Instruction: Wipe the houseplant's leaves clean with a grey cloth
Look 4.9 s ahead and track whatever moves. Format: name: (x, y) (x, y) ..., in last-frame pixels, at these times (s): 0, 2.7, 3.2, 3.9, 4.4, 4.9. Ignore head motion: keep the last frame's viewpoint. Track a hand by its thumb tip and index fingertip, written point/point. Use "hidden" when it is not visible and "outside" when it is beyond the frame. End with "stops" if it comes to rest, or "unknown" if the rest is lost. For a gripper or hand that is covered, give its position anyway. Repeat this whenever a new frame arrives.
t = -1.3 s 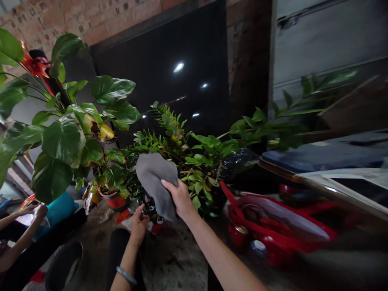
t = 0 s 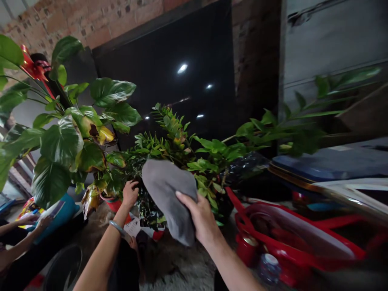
grey cloth: (170, 196) (150, 206) (153, 188) (158, 205) (147, 204) (148, 194)
right hand: (175, 192)/(174, 188) (156, 206)/(156, 204) (157, 194)/(157, 194) (163, 206)/(162, 206) (152, 201)/(152, 202) (154, 198)/(154, 198)

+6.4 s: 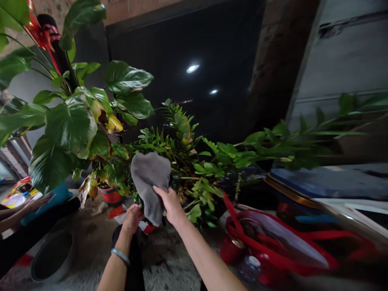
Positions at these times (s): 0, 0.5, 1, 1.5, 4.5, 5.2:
grey cloth: (150, 181) (151, 177) (153, 177) (165, 183) (167, 213) (171, 187)
right hand: (155, 191)/(155, 190) (156, 188)/(155, 186) (157, 188)/(158, 186) (168, 191)/(169, 192) (174, 209)/(173, 205) (175, 191)/(175, 188)

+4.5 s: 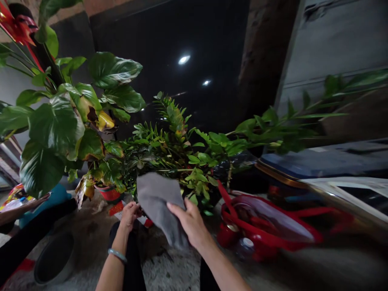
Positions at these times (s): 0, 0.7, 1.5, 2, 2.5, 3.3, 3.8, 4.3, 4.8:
grey cloth: (162, 207) (165, 182) (162, 242) (153, 236) (158, 232) (169, 198) (147, 208) (155, 200) (165, 200)
right hand: (169, 203)/(168, 199) (169, 185)/(170, 182) (164, 228)/(161, 226) (155, 223)/(153, 217) (163, 220)/(162, 215) (171, 201)/(172, 199) (153, 209)/(151, 205) (161, 199)/(160, 197) (171, 204)/(171, 201)

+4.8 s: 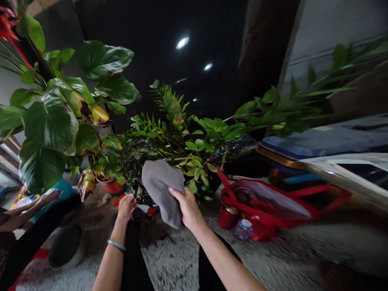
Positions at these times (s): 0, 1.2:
grey cloth: (163, 188) (139, 232)
left hand: (136, 195)/(134, 198) (141, 231)/(135, 226)

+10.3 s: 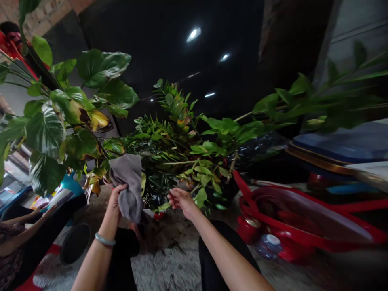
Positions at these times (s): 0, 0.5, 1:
right hand: (168, 190)/(171, 194) (163, 190)/(165, 193) (157, 187)/(159, 193)

